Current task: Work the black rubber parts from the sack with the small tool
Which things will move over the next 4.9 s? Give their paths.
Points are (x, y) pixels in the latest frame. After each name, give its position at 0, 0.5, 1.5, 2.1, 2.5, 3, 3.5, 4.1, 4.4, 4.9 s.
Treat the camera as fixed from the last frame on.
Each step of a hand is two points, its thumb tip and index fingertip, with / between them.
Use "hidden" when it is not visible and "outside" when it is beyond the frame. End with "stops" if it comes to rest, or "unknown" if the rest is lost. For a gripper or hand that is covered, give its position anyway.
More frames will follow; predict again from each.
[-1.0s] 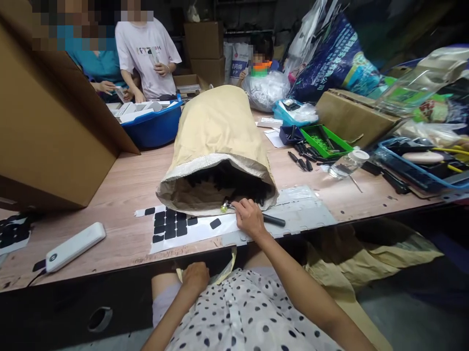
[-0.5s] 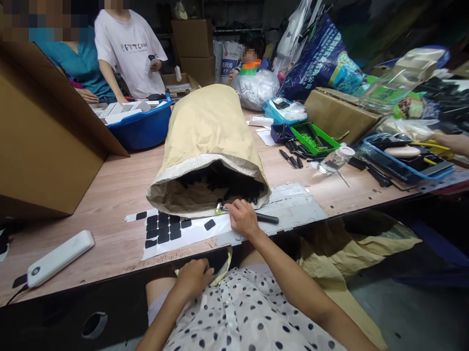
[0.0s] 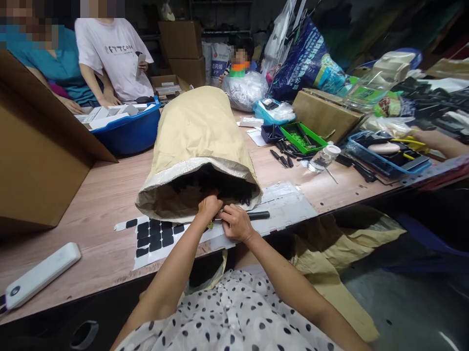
small hammer with yellow tip and black handle: (240, 216) (241, 218) (236, 230) (248, 215) stops
black rubber part: hidden (198, 223) (206, 223) (209, 223) (219, 256) hidden hidden hidden hidden hidden
black rubber part: hidden hidden hidden hidden hidden hidden hidden hidden (198, 211) (202, 223)
left hand: (217, 200)/(217, 195) (196, 225)/(196, 223) (209, 225)/(208, 220) (209, 225)/(210, 221) (213, 255)/(218, 252) (203, 274)/(202, 273) (211, 265)/(213, 272) (208, 191)/(209, 184) (197, 213)/(198, 209) (204, 225)/(204, 221)
right hand: (223, 220)/(217, 219) (226, 220)/(216, 218) (221, 224)/(209, 218) (232, 209)/(223, 206) stops

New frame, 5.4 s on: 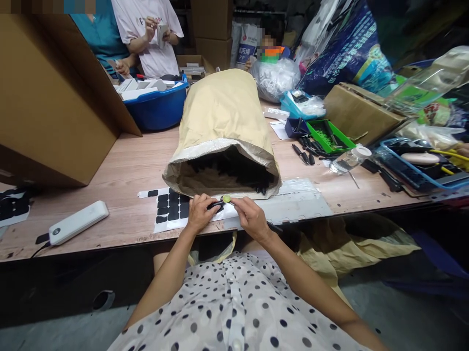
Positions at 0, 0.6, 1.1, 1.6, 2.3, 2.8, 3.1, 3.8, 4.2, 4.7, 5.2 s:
small hammer with yellow tip and black handle: (250, 215) (246, 215) (255, 202) (255, 201) (254, 202) (253, 202) (254, 202) (255, 202) (257, 214) (249, 218) (260, 203)
black rubber part: (215, 205) (214, 204) (214, 205) (219, 245) hidden hidden hidden hidden hidden hidden hidden
left hand: (217, 205)/(219, 202) (218, 206)/(218, 203) (216, 206)/(217, 203) (217, 244)/(220, 242) (208, 253)/(207, 252) (228, 208)/(230, 209) (230, 174)/(229, 169) (218, 211)/(218, 207) (221, 209)/(222, 205) stops
right hand: (237, 205)/(226, 199) (230, 203)/(221, 199) (238, 195)/(232, 192) (238, 196)/(232, 192) (238, 196)/(232, 192) (237, 196)/(231, 192) (236, 197)/(230, 193) (238, 195)/(232, 191) (242, 203)/(232, 195) (233, 208)/(222, 201) (243, 195)/(237, 192)

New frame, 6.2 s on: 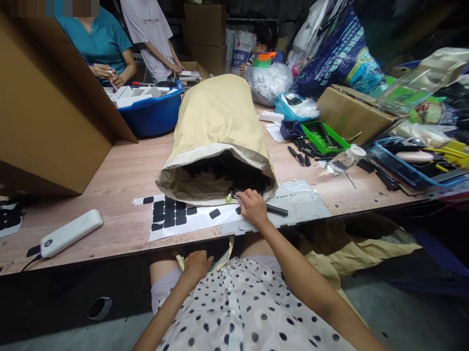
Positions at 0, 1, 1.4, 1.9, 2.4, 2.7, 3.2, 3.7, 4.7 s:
small hammer with yellow tip and black handle: (256, 205) (256, 205) (255, 205) (256, 205) (258, 216) (254, 225) (252, 219) (260, 208) (258, 208)
left hand: (212, 259)/(206, 261) (232, 185)/(234, 185) (232, 185)/(231, 183) (219, 216)/(220, 211) (222, 215)/(222, 212) (222, 215)/(223, 212) (222, 216)/(219, 204) (222, 215)/(222, 212) (208, 255)/(207, 258)
right hand: (241, 198)/(235, 195) (239, 199)/(233, 196) (238, 199)/(233, 195) (239, 198)/(233, 195) (243, 206)/(233, 198) (240, 214)/(229, 208) (235, 209)/(225, 203) (241, 203)/(236, 200) (240, 203)/(234, 199)

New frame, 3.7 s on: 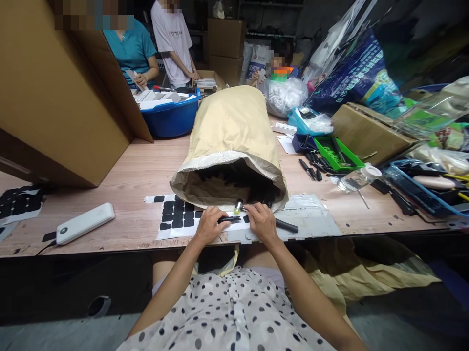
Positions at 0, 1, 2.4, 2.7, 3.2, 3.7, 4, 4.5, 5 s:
small hammer with yellow tip and black handle: (266, 217) (264, 218) (264, 216) (268, 223) (264, 228) (264, 217) stops
black rubber part: hidden hidden (217, 217) (228, 215) (229, 214) (228, 214) (228, 214) (212, 261) hidden
left hand: (228, 221)/(228, 218) (209, 260)/(207, 263) (219, 217)/(219, 215) (230, 216)/(231, 213) (231, 216)/(231, 212) (230, 216)/(231, 213) (229, 216)/(230, 213) (213, 262)/(214, 260) (206, 260)/(206, 260)

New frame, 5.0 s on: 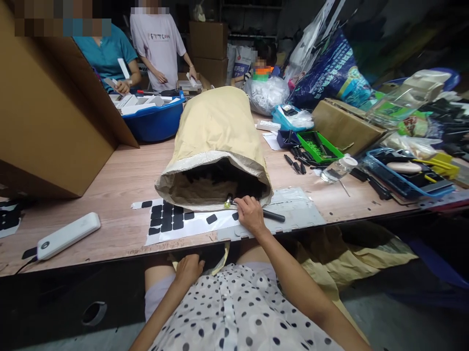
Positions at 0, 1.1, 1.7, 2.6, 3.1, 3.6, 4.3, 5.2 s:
small hammer with yellow tip and black handle: (255, 211) (254, 213) (254, 212) (255, 218) (248, 223) (258, 215) (257, 215) (252, 217)
black rubber part: hidden hidden (207, 209) (220, 211) (219, 210) (221, 211) hidden hidden
left hand: (201, 262)/(201, 262) (239, 190)/(238, 184) (207, 211)/(210, 207) (220, 213)/(223, 209) (220, 214)/(222, 209) (221, 214)/(222, 210) (200, 262)/(202, 265) (228, 204)/(230, 206)
right hand: (239, 205)/(233, 201) (237, 210)/(232, 210) (237, 208)/(232, 207) (239, 208)/(231, 203) (232, 210)/(224, 207) (240, 206)/(236, 202) (239, 206)/(234, 203) (235, 213)/(230, 213)

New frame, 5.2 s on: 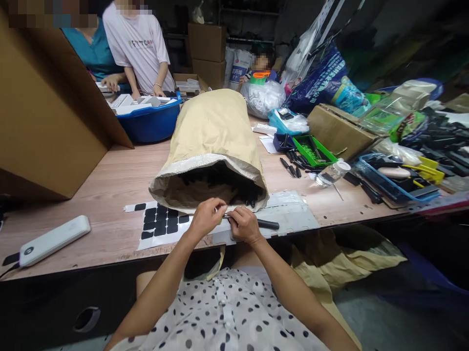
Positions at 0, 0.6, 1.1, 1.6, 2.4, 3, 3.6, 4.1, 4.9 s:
black rubber part: hidden (214, 201) (213, 218) (215, 217) (214, 219) (202, 262) hidden hidden hidden
left hand: (224, 208)/(226, 209) (217, 203)/(216, 200) (215, 220)/(215, 215) (216, 221)/(215, 218) (215, 221)/(215, 218) (202, 264)/(203, 263) (217, 218)/(218, 217) (213, 178)/(219, 172) (208, 224)/(210, 219)
right hand: (230, 216)/(226, 216) (230, 215)/(227, 216) (237, 210)/(231, 202) (230, 216)/(221, 210) (233, 205)/(228, 202) stops

